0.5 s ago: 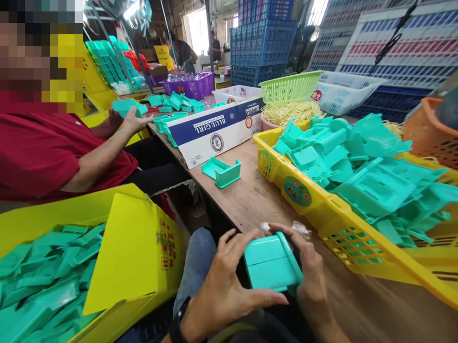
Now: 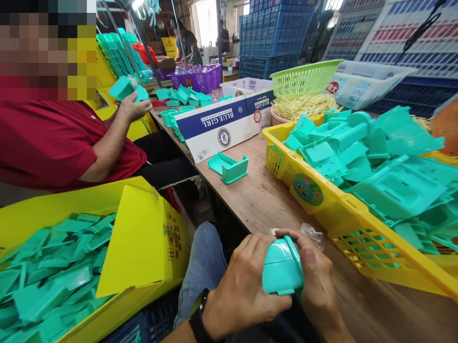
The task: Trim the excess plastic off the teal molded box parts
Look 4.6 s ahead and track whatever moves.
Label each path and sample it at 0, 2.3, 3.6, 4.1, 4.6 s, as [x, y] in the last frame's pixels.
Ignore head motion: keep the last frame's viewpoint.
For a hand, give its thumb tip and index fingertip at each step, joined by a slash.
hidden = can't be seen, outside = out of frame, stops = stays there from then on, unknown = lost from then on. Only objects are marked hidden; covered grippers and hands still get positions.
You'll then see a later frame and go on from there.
teal molded box body: [282, 266] hidden [291, 245] [293, 244] [290, 241]
teal molded side cover: [235, 170] [248, 194] [274, 226] stops
left hand: [283, 292]/[284, 248] [227, 191]/[236, 189] [280, 269]/[269, 208] [279, 272]/[272, 209] [279, 272]/[271, 210]

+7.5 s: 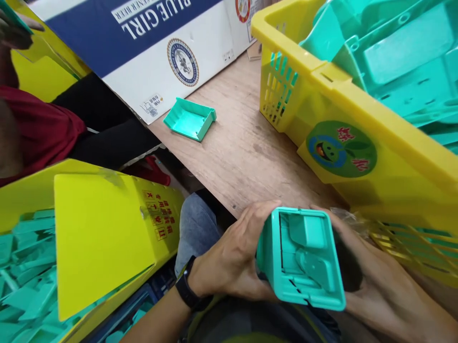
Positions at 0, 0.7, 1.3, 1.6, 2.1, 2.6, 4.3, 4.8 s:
teal molded box body: [309, 257] [314, 257] [314, 257] [315, 261] [318, 262] [319, 263] [319, 272] [323, 275]
teal molded side cover: [269, 252] [273, 254] [275, 253] [276, 256] [280, 257] [280, 258] [293, 236] [300, 234]
left hand: [302, 303]/[291, 205] [313, 304]/[298, 207] [314, 302]/[297, 205] [317, 317]/[300, 208] [316, 309]/[304, 207] [316, 309]/[304, 210] [308, 319]/[294, 245] unknown
right hand: [314, 279]/[323, 209] [317, 276]/[326, 209] [321, 271]/[333, 214] [316, 274]/[329, 214] [318, 275]/[328, 216] [318, 274]/[327, 216] [321, 278]/[329, 226] unknown

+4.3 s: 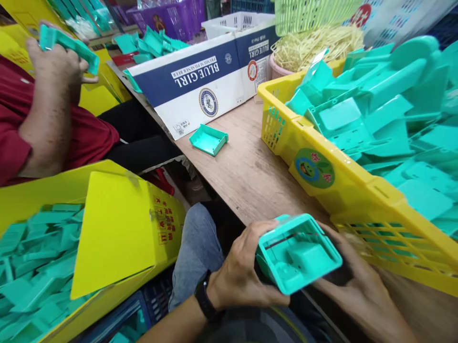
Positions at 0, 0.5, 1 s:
teal molded side cover: [283, 231] [289, 229] [294, 226]

